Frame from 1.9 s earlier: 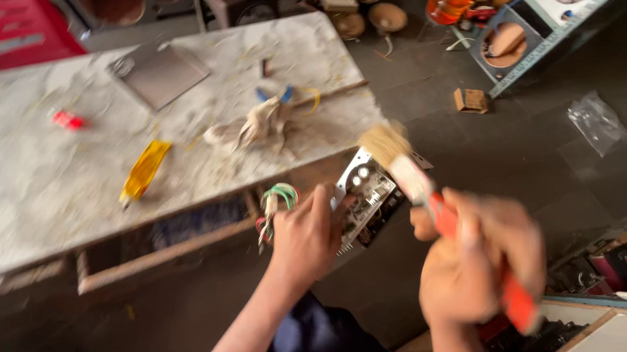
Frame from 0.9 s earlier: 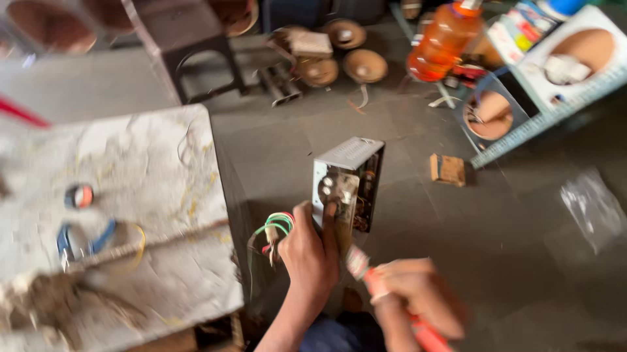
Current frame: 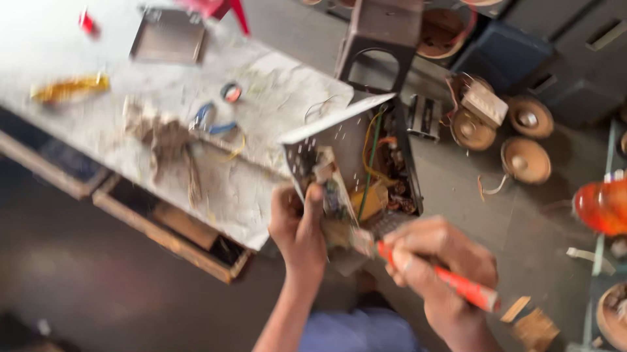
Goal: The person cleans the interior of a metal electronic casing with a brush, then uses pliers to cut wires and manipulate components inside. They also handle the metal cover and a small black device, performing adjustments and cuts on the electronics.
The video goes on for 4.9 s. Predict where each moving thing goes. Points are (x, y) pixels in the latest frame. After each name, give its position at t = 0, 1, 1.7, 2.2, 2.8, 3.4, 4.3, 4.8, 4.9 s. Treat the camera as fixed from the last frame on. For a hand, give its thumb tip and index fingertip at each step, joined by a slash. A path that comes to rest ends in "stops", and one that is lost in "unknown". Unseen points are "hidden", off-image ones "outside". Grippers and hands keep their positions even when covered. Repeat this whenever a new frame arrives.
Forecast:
open metal electronics casing with wires: (355, 176) (296, 110) (282, 131) (298, 144) (320, 139) (306, 141) (319, 152) (322, 160) (329, 162)
red-handled paintbrush: (402, 258) (406, 174) (416, 174) (415, 154) (389, 138) (396, 184) (405, 127) (408, 121) (389, 105)
left hand: (316, 187)/(312, 192) (265, 142)/(257, 148) (244, 164)/(240, 166) (244, 175)/(240, 175) (275, 169)/(262, 161) (266, 164)/(251, 157) (275, 181)/(262, 177) (278, 184)/(259, 182) (279, 185)/(263, 181)
right hand: (405, 258)/(403, 260) (394, 183)/(394, 177) (418, 176)/(420, 163) (389, 159)/(388, 146) (384, 163)/(392, 131) (383, 179)/(382, 162) (424, 125)/(420, 128) (441, 114)/(426, 105) (438, 92)/(415, 93)

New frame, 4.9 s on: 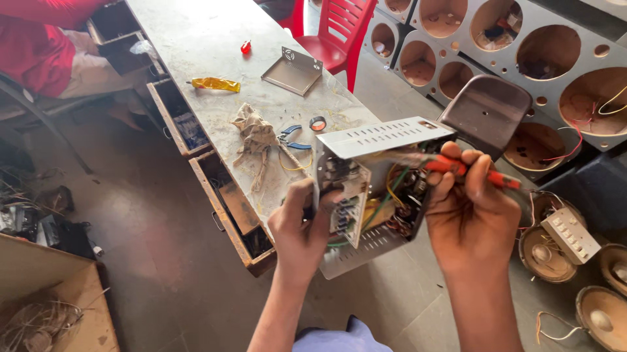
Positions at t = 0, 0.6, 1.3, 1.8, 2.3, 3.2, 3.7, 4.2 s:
open metal electronics casing with wires: (377, 191) (383, 199) (385, 208) (376, 196) (341, 177) (331, 166) (336, 176) (344, 175)
red-handled paintbrush: (443, 164) (481, 172) (436, 195) (443, 190) (492, 277) (406, 260) (446, 233) (421, 262)
left hand: (331, 193)/(321, 184) (339, 199)/(329, 192) (350, 202)/(340, 197) (340, 206)/(333, 193) (297, 186)/(293, 191) (285, 187)/(279, 187) (300, 194)/(294, 192) (301, 190)/(297, 189)
right hand: (488, 167)/(469, 163) (499, 165)/(499, 159) (451, 208)/(450, 190) (438, 194)/(443, 187) (502, 307)/(490, 282) (430, 273)/(417, 257) (465, 265)/(449, 249) (446, 267)/(435, 258)

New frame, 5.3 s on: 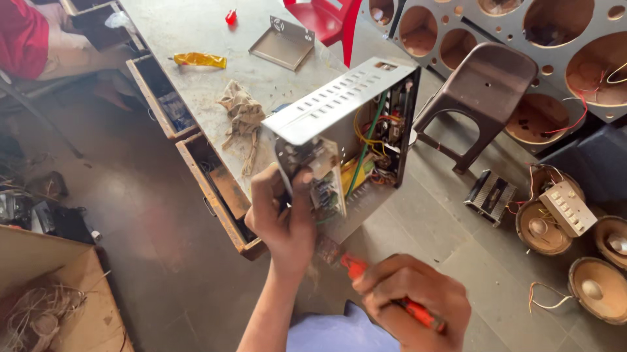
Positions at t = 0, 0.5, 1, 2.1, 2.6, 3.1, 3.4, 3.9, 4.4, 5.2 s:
open metal electronics casing with wires: (345, 147) (358, 147) (353, 202) (333, 209) (356, 194) (429, 224) (432, 250) (441, 207) (380, 137) (351, 108)
red-handled paintbrush: (362, 272) (429, 217) (554, 264) outside (502, 264) (490, 180) (458, 217) (445, 159) (472, 124) (456, 117)
left hand: (301, 174)/(290, 171) (304, 161)/(297, 160) (303, 197)/(303, 209) (299, 215)/(297, 226) (333, 211)/(325, 218) (397, 223)/(400, 216) (428, 245)/(414, 229) (421, 175)/(406, 170) (347, 123)/(346, 131) (406, 177)/(412, 185)
right hand: (390, 288)/(382, 285) (454, 238)/(438, 242) (615, 335)/(584, 315) (532, 316)/(524, 296) (491, 293)/(493, 288) (573, 177)/(561, 178) (490, 230)/(482, 233) (452, 246)/(444, 232) (454, 157)/(455, 165) (454, 133)/(470, 144)

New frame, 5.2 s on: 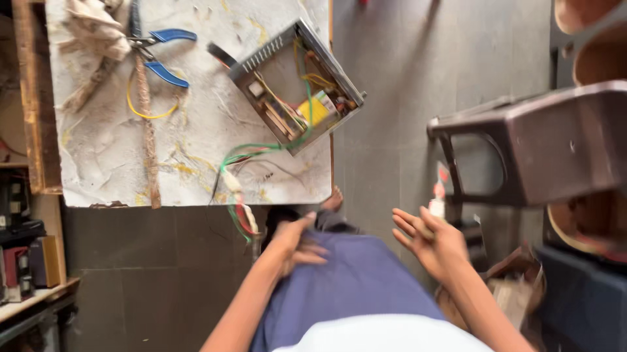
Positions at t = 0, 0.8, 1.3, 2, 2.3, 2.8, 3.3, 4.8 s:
red-handled paintbrush: (439, 194) (418, 62) outside outside outside outside outside outside
left hand: (312, 219)/(317, 228) (287, 215)/(276, 215) (252, 61)/(243, 63) outside outside outside outside outside
right hand: (417, 210)/(415, 241) (421, 92)/(421, 95) outside outside outside outside outside outside

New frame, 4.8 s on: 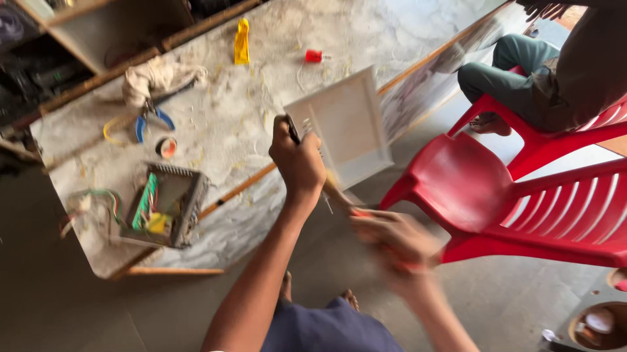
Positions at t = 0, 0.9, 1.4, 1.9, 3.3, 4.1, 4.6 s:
red-handled paintbrush: (367, 220) (308, 170) (284, 101) (293, 72) (245, 129) (242, 163) (217, 146)
grey vented metal cover: (340, 132) (220, 134) (138, 136) (102, 116) (110, 112) (125, 128) (132, 127)
left hand: (307, 138)/(301, 131) (206, 152)/(193, 144) (132, 135)/(147, 148) (98, 128)/(110, 129) (132, 114)/(150, 136) (121, 140)/(144, 152) (126, 149)/(147, 149)
right hand: (390, 225)/(383, 210) (360, 163)/(348, 170) (289, 118)/(285, 114) (289, 83)/(282, 85) (259, 83)/(251, 82) (243, 149)/(239, 161) (228, 126)/(223, 137)

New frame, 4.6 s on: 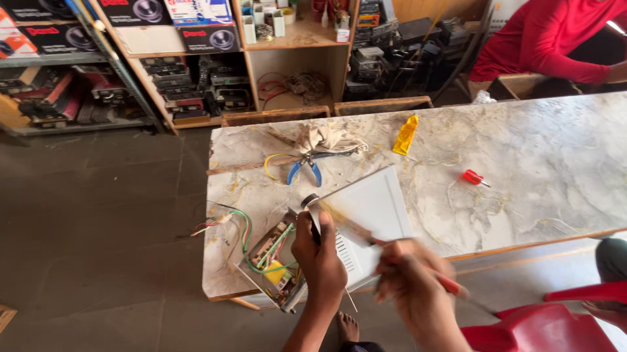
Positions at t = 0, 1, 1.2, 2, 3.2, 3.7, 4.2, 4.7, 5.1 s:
red-handled paintbrush: (392, 249) (388, 278) (438, 291) (442, 251) (442, 227) (375, 251) (447, 234) (384, 299) (468, 242)
grey vented metal cover: (362, 223) (386, 231) (358, 217) (377, 197) (359, 188) (351, 199) (324, 194) (388, 181) (365, 200)
left hand: (319, 217)/(326, 219) (327, 210)/(328, 212) (310, 208)/(317, 204) (324, 237)/(308, 212) (334, 212)/(338, 187) (314, 218)/(322, 192) (299, 209)/(303, 184) (356, 195)/(356, 175) (337, 200)/(338, 197)
right hand: (415, 238)/(401, 243) (387, 273)/(379, 286) (427, 279)/(419, 292) (409, 230)/(416, 222) (429, 249)/(414, 234) (358, 266)/(343, 247) (412, 248)/(400, 242) (399, 286)/(389, 288) (452, 246)/(460, 235)

